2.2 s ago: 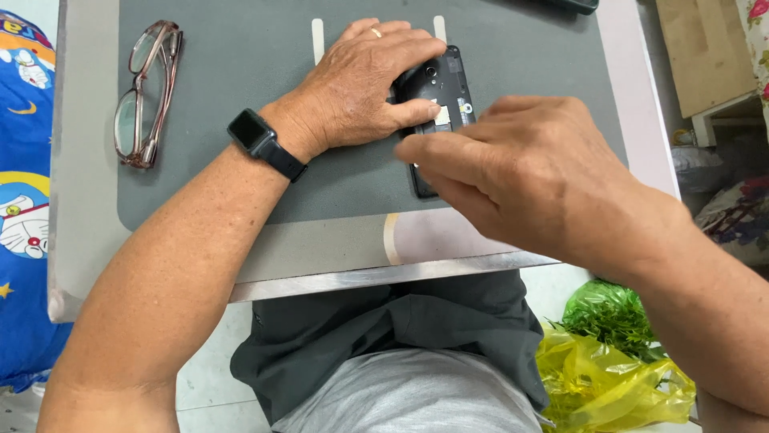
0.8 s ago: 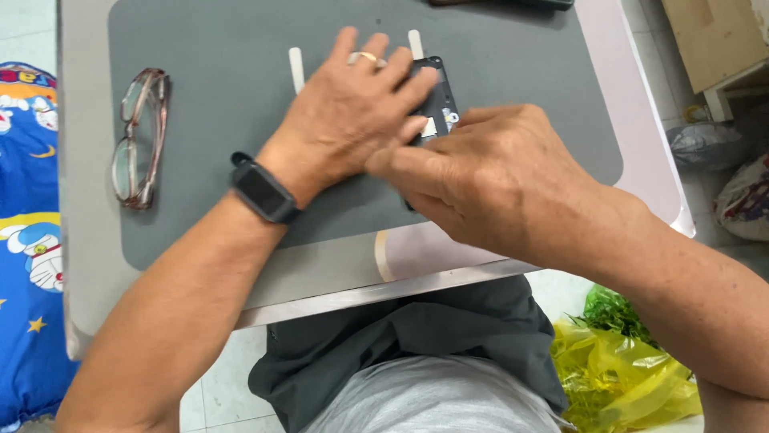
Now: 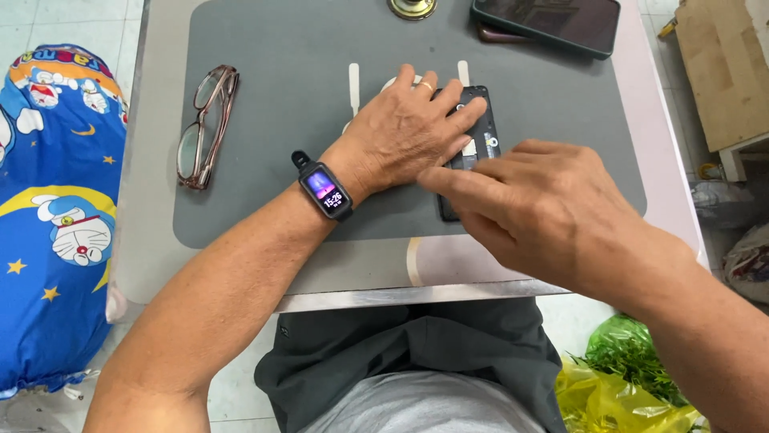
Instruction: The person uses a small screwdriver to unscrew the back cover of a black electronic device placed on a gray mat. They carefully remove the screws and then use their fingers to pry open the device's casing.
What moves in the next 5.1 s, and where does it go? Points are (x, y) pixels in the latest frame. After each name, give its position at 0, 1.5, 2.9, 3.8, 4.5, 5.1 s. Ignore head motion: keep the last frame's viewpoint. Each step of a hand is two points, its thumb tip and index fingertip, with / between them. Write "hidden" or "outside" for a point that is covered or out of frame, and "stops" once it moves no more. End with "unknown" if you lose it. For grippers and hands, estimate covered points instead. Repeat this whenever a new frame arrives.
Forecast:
black phone with exposed back: (471, 147) (471, 153) (473, 149) (442, 115) (445, 124) (447, 121)
small brass-colored screwdriver: hidden (607, 152) (538, 155) (490, 107) (527, 107) (501, 117)
left hand: (464, 131)/(465, 103) (461, 135)/(466, 95) (474, 234)/(490, 124) (442, 163)/(443, 73) (444, 162)/(440, 72) (447, 170)/(450, 56)
right hand: (467, 180)/(436, 190) (641, 105)/(637, 81) (565, 128)/(523, 130) (499, 77)/(463, 59) (486, 86)/(474, 73) (515, 105)/(469, 95)

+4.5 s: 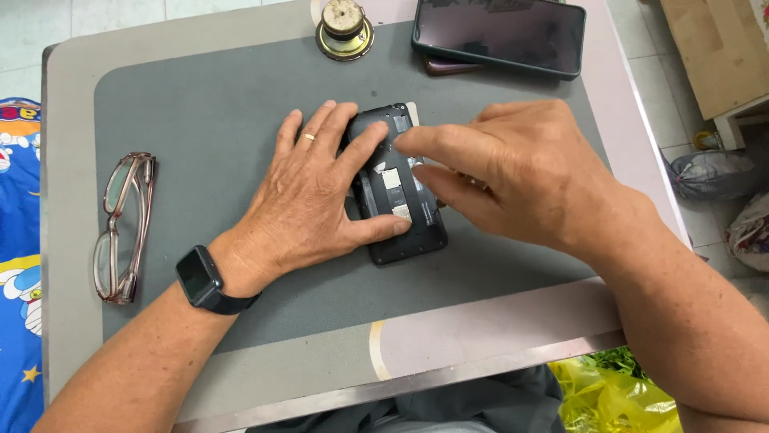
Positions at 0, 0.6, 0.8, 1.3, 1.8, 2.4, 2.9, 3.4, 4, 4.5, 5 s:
small brass-colored screwdriver: (476, 184) (443, 207) (444, 206) (445, 205) (446, 203) (444, 205) (465, 186) (448, 199) (441, 202) (453, 194) (448, 200)
left hand: (401, 226)/(381, 128) (406, 233)/(386, 115) (401, 233)/(388, 123) (384, 180)/(368, 115) (386, 182)/(372, 126) (380, 175)/(372, 123) (361, 162)/(368, 127) (365, 162)/(372, 125) stops
right hand: (427, 159)/(407, 151) (461, 187)/(401, 188) (427, 163)/(409, 168) (431, 157)/(418, 160) (466, 176)/(402, 185) (432, 172)/(417, 169) (456, 171)/(425, 173) (480, 168)/(421, 176) (443, 159)/(426, 172) (479, 158)/(429, 168) (451, 160)/(429, 164)

